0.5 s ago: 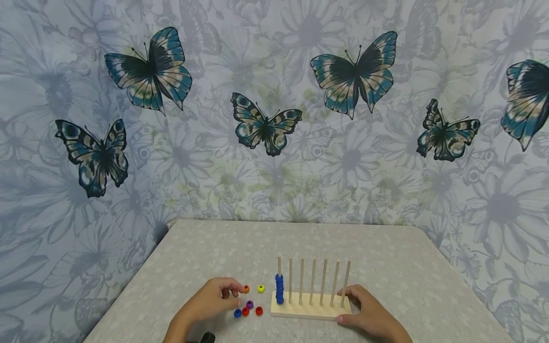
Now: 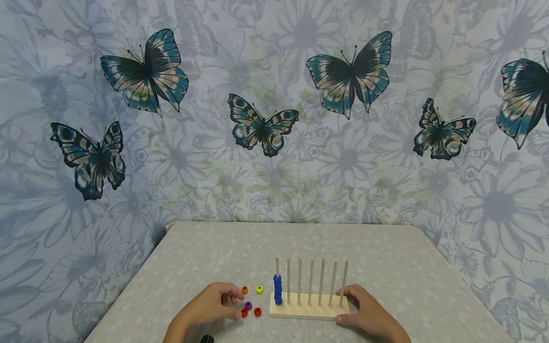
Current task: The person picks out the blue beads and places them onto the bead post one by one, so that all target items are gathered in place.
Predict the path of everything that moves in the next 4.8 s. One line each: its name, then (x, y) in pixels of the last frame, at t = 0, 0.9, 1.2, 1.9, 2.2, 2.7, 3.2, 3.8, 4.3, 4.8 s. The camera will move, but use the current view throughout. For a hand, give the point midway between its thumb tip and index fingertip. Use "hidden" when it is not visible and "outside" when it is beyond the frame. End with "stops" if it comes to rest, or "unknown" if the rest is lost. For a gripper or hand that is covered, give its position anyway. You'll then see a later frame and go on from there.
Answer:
blue bead: (237, 314) (239, 314) (239, 313) (241, 311) (240, 310) (239, 301) (239, 292) (241, 280) (246, 272) (261, 265)

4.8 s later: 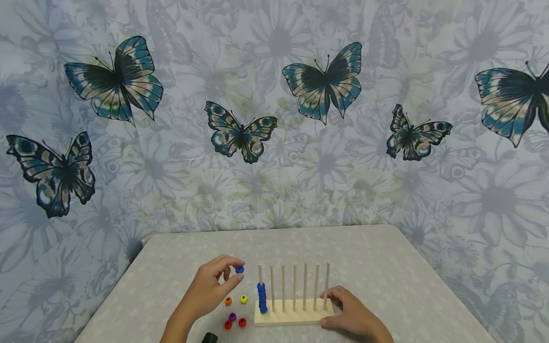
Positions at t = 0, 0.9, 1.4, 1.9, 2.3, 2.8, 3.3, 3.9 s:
blue bead: (239, 270) (252, 259) (256, 260) (259, 261) (259, 263) (260, 264) (261, 279) (261, 279)
left hand: (238, 270) (249, 260) (253, 261) (257, 263) (258, 265) (257, 266) (249, 259) unknown

